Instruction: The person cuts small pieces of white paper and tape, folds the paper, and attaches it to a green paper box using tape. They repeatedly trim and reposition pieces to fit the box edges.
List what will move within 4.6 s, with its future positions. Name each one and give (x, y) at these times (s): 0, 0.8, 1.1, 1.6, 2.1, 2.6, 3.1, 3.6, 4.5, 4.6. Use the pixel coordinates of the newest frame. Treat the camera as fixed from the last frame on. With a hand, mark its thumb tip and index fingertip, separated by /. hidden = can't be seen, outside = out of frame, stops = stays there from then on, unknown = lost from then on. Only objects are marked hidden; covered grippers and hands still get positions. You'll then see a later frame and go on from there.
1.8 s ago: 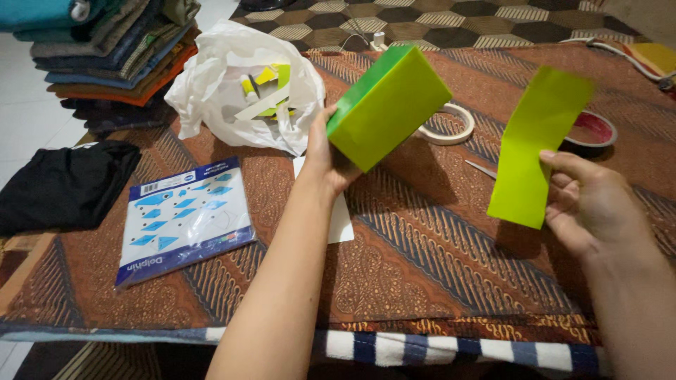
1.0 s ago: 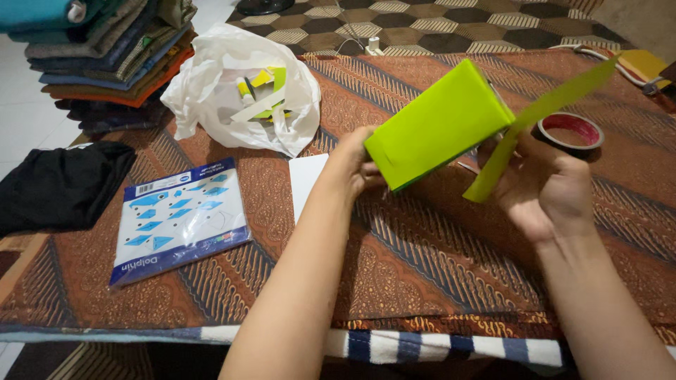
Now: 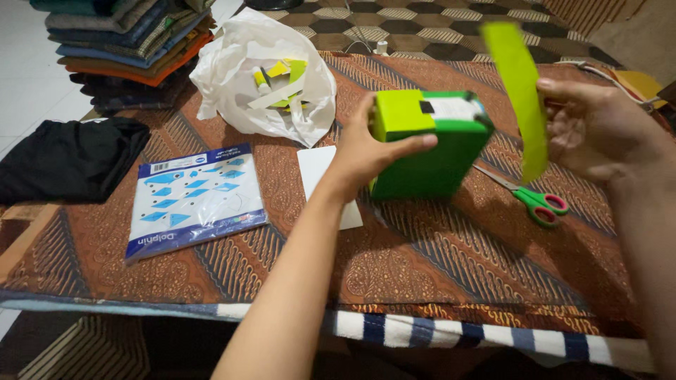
green paper-covered box: (430, 146) (426, 163) (426, 163) (426, 163) (426, 163) (412, 159) (405, 145) (398, 133) stops
lime green paper strip: (522, 97) (483, 99) (513, 120) (554, 163) (554, 152) (493, 95) (485, 117) (471, 118) stops
left hand: (431, 144)/(404, 103) (415, 87)/(411, 101) (439, 97)/(424, 100) (485, 125)/(470, 131) (458, 131)/(450, 123) (400, 122)/(397, 96) (399, 129)/(397, 99) (397, 132)/(402, 111) (397, 137)/(410, 119) (397, 138)/(410, 120)
right hand: (550, 81)/(539, 97) (490, 75)/(472, 96) (502, 106)/(518, 99) (529, 120)/(529, 102) (540, 96)/(526, 88) (485, 77)/(468, 74) (468, 93)/(460, 84) (466, 100)/(458, 92) (464, 105)/(458, 99) (465, 105)/(458, 99)

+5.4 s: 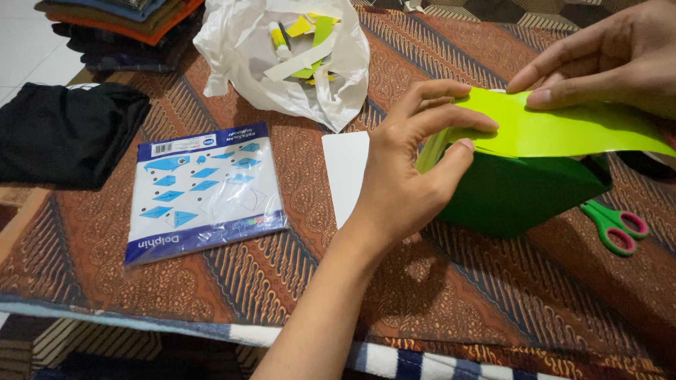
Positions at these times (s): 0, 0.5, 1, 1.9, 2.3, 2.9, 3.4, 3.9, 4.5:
green paper-covered box: (514, 179) (517, 178) (525, 179) (528, 187) (517, 165) (509, 162) (497, 161) (503, 169) (518, 157)
lime green paper strip: (555, 129) (562, 129) (570, 132) (564, 137) (566, 133) (548, 127) (518, 118) (547, 133) (485, 120)
left hand: (461, 145)/(480, 134) (470, 149)/(485, 156) (502, 125)/(508, 99) (496, 129)/(522, 113) (575, 169)/(546, 98) (570, 258)/(614, 117) (553, 193)/(609, 107) (518, 206)/(558, 93) (527, 161)/(451, 104)
right hand: (531, 98)/(522, 89) (537, 100)/(522, 95) (538, 107)/(525, 95) (598, 133)/(584, 100) (602, 128)/(575, 101) (601, 137)/(575, 110) (584, 167)/(557, 135) (567, 173)/(543, 144) (589, 94)/(584, 78)

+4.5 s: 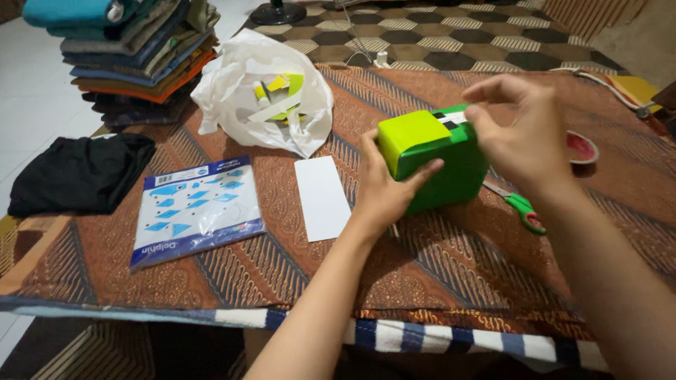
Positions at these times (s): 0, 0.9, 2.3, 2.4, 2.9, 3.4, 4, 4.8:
green paper-covered box: (435, 158) (444, 163) (423, 157) (416, 155) (409, 151) (423, 141) (416, 143) (416, 143)
lime green paper strip: (410, 135) (432, 137) (404, 104) (397, 100) (384, 100) (413, 91) (406, 91) (406, 91)
black tape roll with red core: (581, 151) (581, 151) (581, 151) (581, 151) (581, 151) (581, 151) (558, 154) (495, 217)
left hand: (442, 161)/(387, 126) (443, 178)/(403, 106) (384, 141)/(418, 99) (377, 134)/(409, 99) (397, 157)/(404, 112) (343, 187)/(340, 156) (448, 237)/(459, 227) (495, 233)/(494, 188)
right hand: (473, 110)/(468, 100) (476, 114)/(462, 130) (461, 177)/(459, 133) (440, 192)/(452, 146) (392, 181)/(444, 118) (432, 198)/(480, 121) (553, 171)/(560, 160) (520, 211)/(506, 202)

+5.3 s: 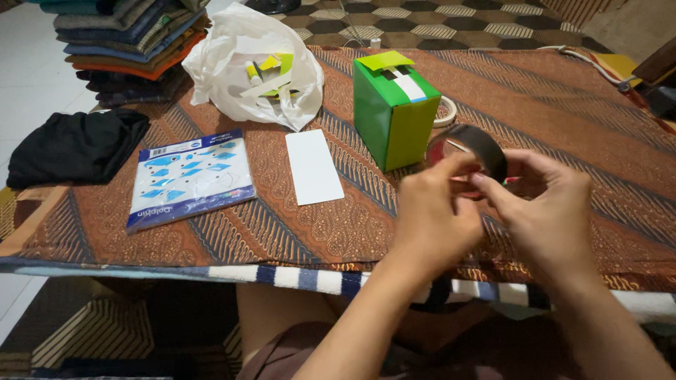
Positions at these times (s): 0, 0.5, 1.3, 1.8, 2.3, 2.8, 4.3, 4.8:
black tape roll with red core: (467, 156) (489, 204) (435, 176) (433, 176) (429, 175) (437, 171) hidden (460, 193)
green-handled scissors: (510, 180) (510, 180) (510, 180) (510, 180) (510, 180) (510, 180) (517, 200) (520, 195)
small piece of black tape: hidden hidden hidden hidden (454, 178) (467, 163) (490, 150) (494, 157)
left hand: (463, 187)/(470, 150) (479, 204)/(470, 206) (464, 193)/(457, 170) (461, 194)/(455, 171) (443, 185)/(426, 154) (455, 165)/(450, 158) (474, 158)/(471, 160) (477, 163)/(474, 163)
right hand: (475, 179)/(478, 155) (493, 183)/(476, 167) (482, 175)/(478, 165) (474, 174)/(471, 173) (466, 181)/(466, 187) (507, 154)/(512, 147) (510, 230)/(522, 233) (509, 220)/(526, 236)

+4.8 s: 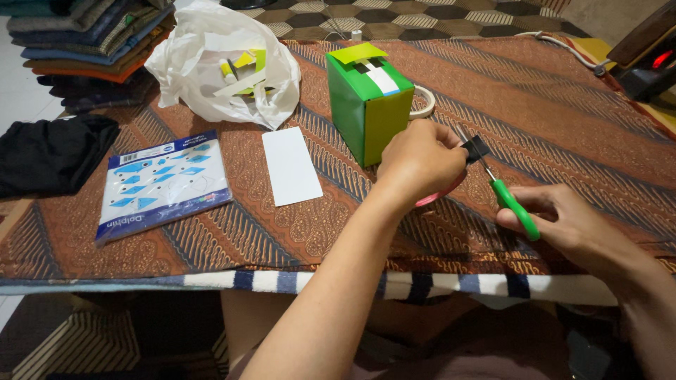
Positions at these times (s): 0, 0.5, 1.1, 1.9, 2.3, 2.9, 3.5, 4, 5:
black tape roll with red core: (441, 188) (439, 186) (439, 175) (483, 130) (487, 128) (449, 126) stops
green-handled scissors: (500, 189) (500, 191) (563, 155) (571, 146) (544, 165) (507, 183) (552, 176) (543, 172) (512, 158)
small piece of black tape: (475, 149) (467, 151) (455, 151) hidden hidden hidden (443, 123) (417, 111) (391, 8)
left hand: (458, 156)/(456, 156) (457, 155)/(452, 154) (448, 151)/(446, 151) (498, 129)/(495, 113) (485, 108)/(477, 119) (473, 125)/(467, 127) (436, 123)/(433, 126) (409, 111)/(408, 108) (358, 77)/(346, 35)
right hand: (492, 213)/(510, 227) (497, 217)/(523, 243) (567, 179)/(584, 195) (573, 174)/(604, 172) (549, 193)/(576, 186) (506, 229)/(537, 198) (564, 200)/(608, 191) (436, 110)/(428, 110) (392, 75)/(396, 17)

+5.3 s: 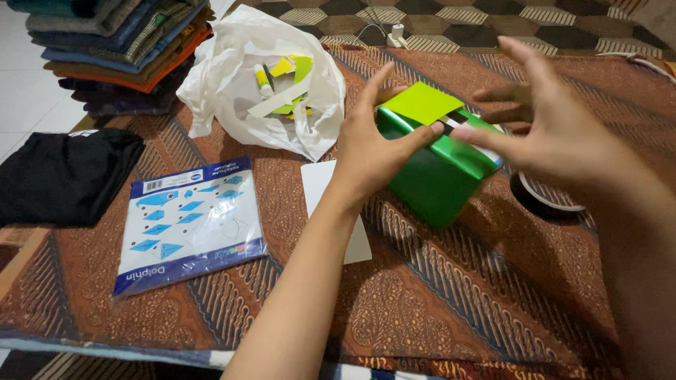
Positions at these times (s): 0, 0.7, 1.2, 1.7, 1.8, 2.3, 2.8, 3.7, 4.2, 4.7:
green paper-covered box: (435, 160) (435, 165) (433, 164) (436, 165) (434, 166) (444, 169) (445, 170) (456, 166) (455, 167) (440, 167)
lime green paper strip: (421, 102) (421, 108) (430, 113) (434, 119) (434, 122) (432, 124) (426, 126) (425, 118) (421, 117) (428, 122)
small piece of black tape: (483, 36) (484, 48) (490, 49) (479, 52) (476, 55) (471, 45) (466, 37) (492, 25) (504, 37) (500, 35)
left hand: (434, 133)/(386, 69) (423, 138)/(417, 107) (431, 172)/(420, 89) (434, 199)/(429, 101) (435, 199)/(429, 102) (436, 193)/(427, 116) (434, 183)/(429, 116) (452, 197)/(437, 100) (435, 191)/(439, 104) (431, 118)/(428, 107)
right hand: (458, 151)/(503, 49) (442, 183)/(493, 55) (439, 182)/(498, 57) (440, 188)/(490, 57) (438, 192)/(489, 59) (450, 186)/(454, 57) (439, 108)/(473, 39) (452, 107)/(500, 30) (450, 131)/(511, 39) (450, 137)/(506, 41)

